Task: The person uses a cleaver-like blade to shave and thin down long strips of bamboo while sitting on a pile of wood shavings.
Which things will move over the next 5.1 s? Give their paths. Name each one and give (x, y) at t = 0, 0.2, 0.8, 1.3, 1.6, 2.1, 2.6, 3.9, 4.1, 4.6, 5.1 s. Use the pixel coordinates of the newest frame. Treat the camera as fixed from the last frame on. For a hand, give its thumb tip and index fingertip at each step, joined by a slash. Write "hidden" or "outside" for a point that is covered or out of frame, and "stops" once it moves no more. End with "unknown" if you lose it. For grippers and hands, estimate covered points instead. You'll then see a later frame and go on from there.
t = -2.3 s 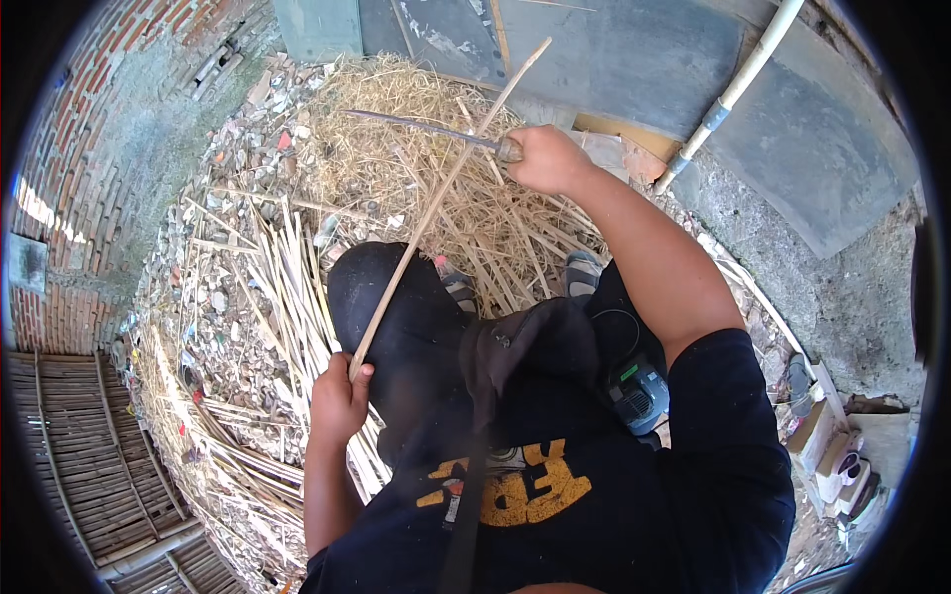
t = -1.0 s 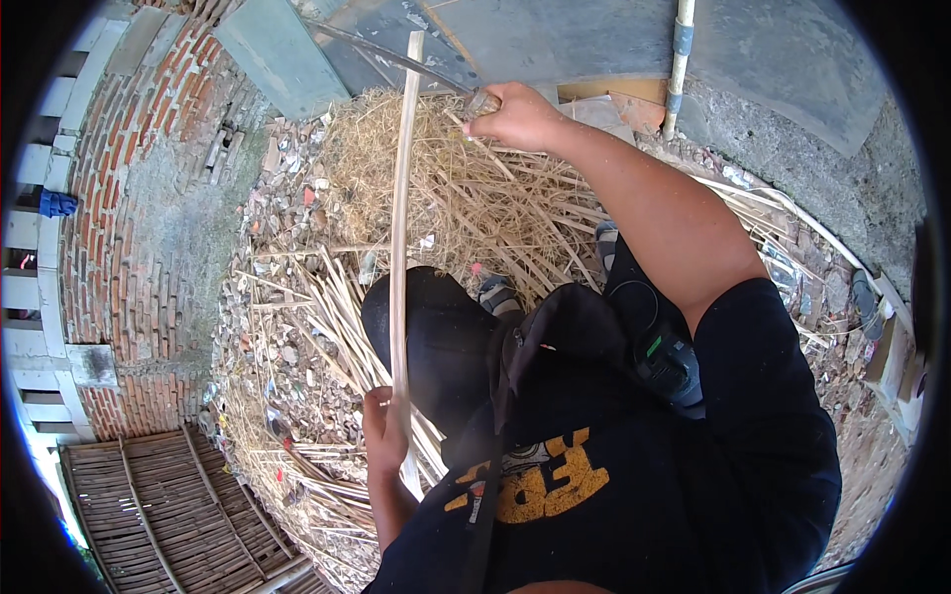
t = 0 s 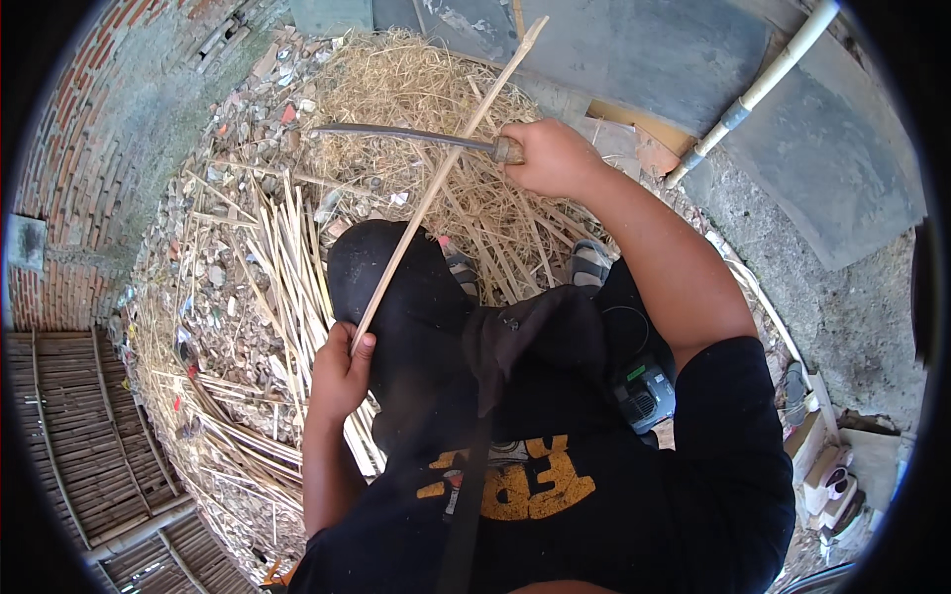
cleaver-like knife with wooden handle: (434, 137) (413, 189) (439, 126) (426, 131) (417, 166) (404, 167) (412, 178) (418, 184) (413, 174) (407, 198) (409, 225)
left hand: (372, 333)/(358, 341) (375, 340)/(359, 342) (375, 338)/(357, 338) (363, 339)/(354, 349) (372, 329)/(358, 339) (369, 337)/(353, 339) (364, 342)/(354, 352) (375, 349)/(361, 368) (370, 348)/(356, 367) (369, 351)/(355, 371) (373, 355)/(355, 371)
right hand: (511, 173)/(505, 156) (502, 191)/(498, 172) (509, 164)/(504, 142) (497, 169)/(493, 150) (496, 190)/(489, 175) (489, 188)/(485, 178) (493, 182)/(488, 168) (500, 199)/(490, 183) (499, 191)/(490, 172) (495, 194)/(491, 181) (498, 203)/(489, 190)

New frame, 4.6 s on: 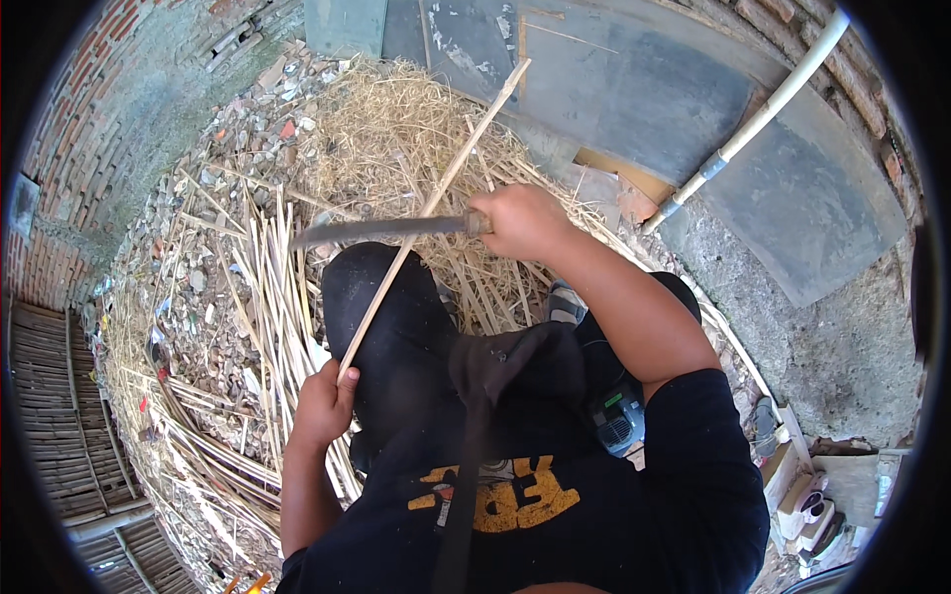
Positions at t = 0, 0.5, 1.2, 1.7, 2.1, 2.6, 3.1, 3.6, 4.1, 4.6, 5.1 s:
cleaver-like knife with wooden handle: (409, 226) (407, 252) (461, 146) (470, 138) (507, 119) (463, 152) (485, 112) (443, 168) (426, 201) (455, 151) (420, 218)
left hand: (356, 369)/(339, 387) (360, 372)/(339, 387) (357, 362)/(337, 378) (355, 366)/(335, 382) (356, 365)/(336, 382) (331, 388)/(322, 408) (328, 392)/(318, 410) (336, 395)/(319, 408) stops
right hand: (491, 230)/(488, 218) (493, 239)/(485, 227) (524, 187)/(518, 174) (531, 182)/(526, 172) (541, 176)/(536, 166) (531, 188)/(525, 182) (541, 161)/(541, 154) (519, 199)/(510, 188) (504, 214)/(499, 202) (530, 183)/(528, 163) (503, 215)/(496, 201)

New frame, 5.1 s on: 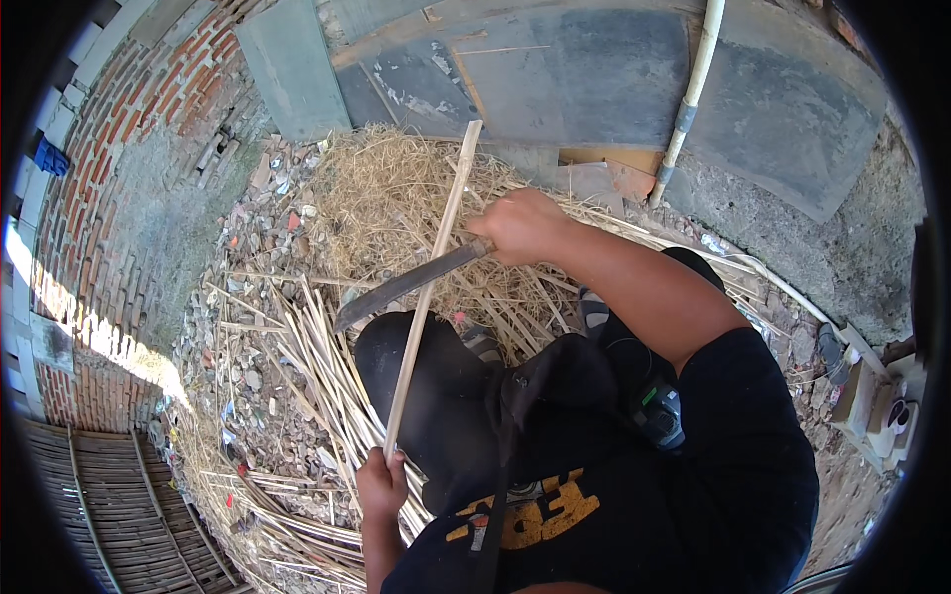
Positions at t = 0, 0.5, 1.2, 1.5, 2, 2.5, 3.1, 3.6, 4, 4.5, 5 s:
long bamboo strip: (421, 315) (421, 309) (417, 311) (422, 312) (420, 313) (436, 305) (427, 308) (424, 307) (435, 314) (446, 317) (454, 319)
cleaver-like knife with wooden handle: (426, 273) (452, 160) (444, 169) (487, 130) (459, 177) (562, 75) (439, 180) (446, 147) (502, 69) (526, 66) (525, 65)
left hand: (399, 449)/(388, 464) (401, 444)/(388, 458) (399, 443)/(386, 458) (396, 443)/(382, 456) (394, 443)/(385, 460) (402, 447)/(392, 455) (404, 447)/(406, 461) (403, 450)/(405, 463) (404, 460)/(405, 471) (403, 467)/(402, 480) unknown
right hand: (501, 246)/(491, 233) (520, 201)/(514, 192) (521, 191)/(514, 176) (541, 167)/(533, 154) (530, 186)/(521, 173) (562, 126)/(576, 124) (516, 192)/(510, 171) (516, 182)/(510, 156) (518, 139)/(514, 121) (519, 139)/(525, 132) (515, 138)/(528, 132)

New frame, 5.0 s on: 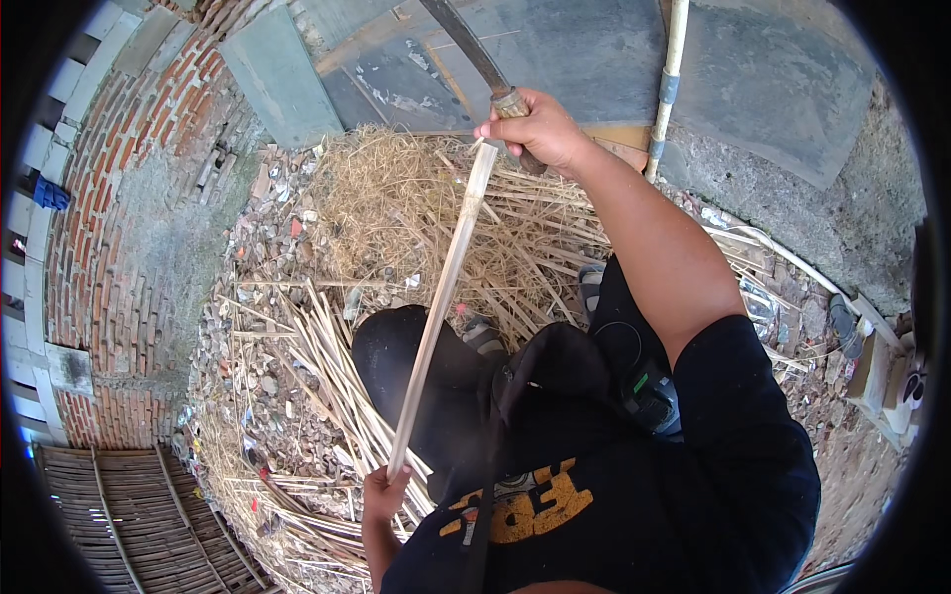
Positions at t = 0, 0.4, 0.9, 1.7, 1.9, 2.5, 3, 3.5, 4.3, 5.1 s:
long bamboo strip: (437, 316) (415, 320) (408, 310) (423, 314) stops
cleaver-like knife with wooden handle: (478, 56) (517, 61) (413, 225) (422, 228) (416, 259) (414, 241) (433, 176) (451, 161) (464, 153) (431, 236)
right hand: (478, 131)/(492, 123) (513, 101)/(529, 93) (483, 222)/(474, 202) (494, 238)/(489, 234) (493, 249)/(487, 243) (489, 236)/(481, 231) (500, 196)/(495, 187) (514, 180)/(509, 171) (524, 164)/(524, 162) (508, 200)/(493, 196)

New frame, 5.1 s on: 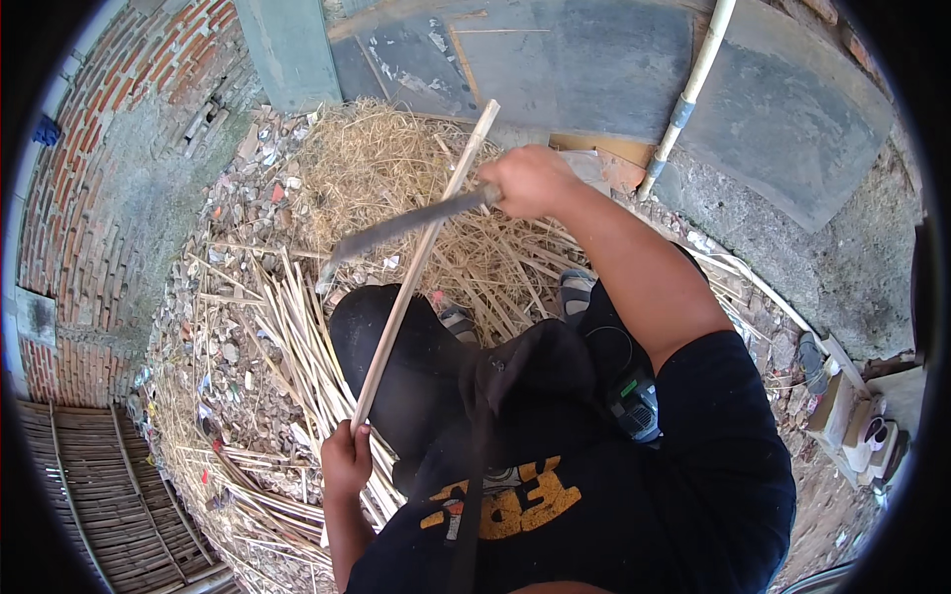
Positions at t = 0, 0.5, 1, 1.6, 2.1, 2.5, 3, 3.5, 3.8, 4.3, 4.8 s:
long bamboo strip: (404, 297) (398, 291) (395, 298) (392, 299) (397, 278) (382, 282) (376, 291) (417, 302) (417, 303) (418, 288) (407, 291)
cleaver-like knife with wooden handle: (428, 215) (442, 154) (436, 154) (474, 115) (513, 67) (478, 87) (415, 173) (408, 263) (404, 278) (436, 210) (429, 199)
left hand: (364, 421)/(361, 436) (375, 416)/(372, 433) (364, 433)/(361, 450) (366, 439)/(368, 455) (367, 403)/(368, 405) (373, 413)/(360, 411) (376, 426)/(381, 430) (392, 406)/(381, 409) (393, 411)/(382, 415) (402, 406)/(388, 409) (390, 406)/(382, 411)
right hand: (513, 192)/(497, 186) (515, 175)/(504, 153) (515, 167)/(507, 159) (535, 155)/(531, 133) (525, 126)/(539, 119) (512, 142)/(522, 121) (481, 201)/(477, 180) (478, 254)/(466, 239) (480, 259)/(472, 246) (502, 238)/(500, 227) (493, 218)/(489, 213)

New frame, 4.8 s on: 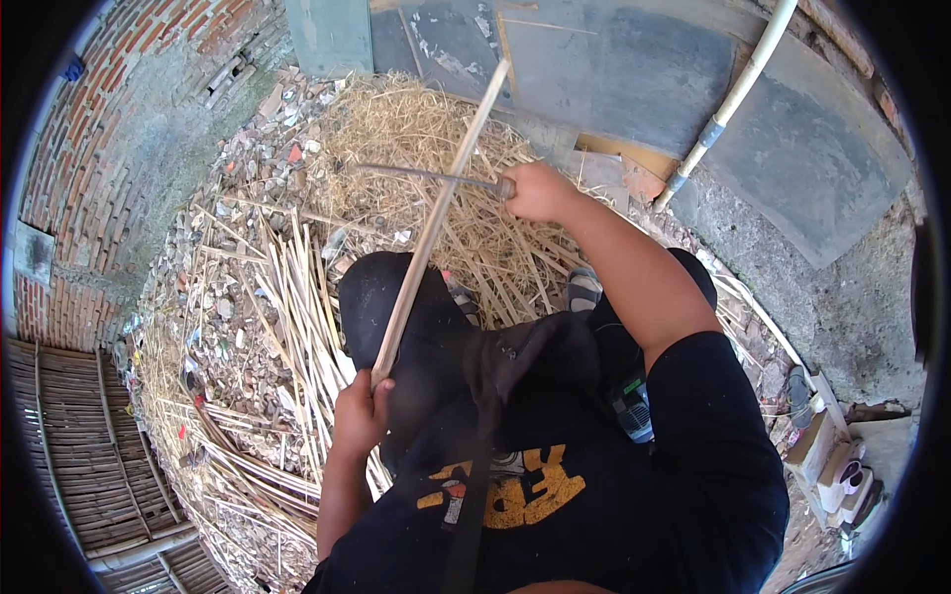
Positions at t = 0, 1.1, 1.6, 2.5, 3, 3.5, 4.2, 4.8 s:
long bamboo strip: (418, 266) (388, 264) (408, 272) (411, 272) (406, 276) (399, 275) (406, 268) (395, 273)
cleaver-like knife with wooden handle: (450, 178) (421, 227) (418, 231) (459, 156) (457, 153) (419, 190) (454, 155) (435, 159)
left hand: (388, 380)/(377, 385) (361, 385)/(350, 381) (379, 386)/(359, 393) (372, 382)/(355, 391) (367, 385)/(350, 395) (367, 386)/(354, 400) (371, 381)/(359, 395) (366, 391)/(350, 406)
right hand: (512, 205)/(508, 199) (501, 228)/(488, 213) (498, 232)/(487, 221) (520, 186)/(515, 174) (518, 182)/(515, 172) (496, 213)/(488, 201) (520, 180)/(516, 175) (508, 184)/(506, 179)

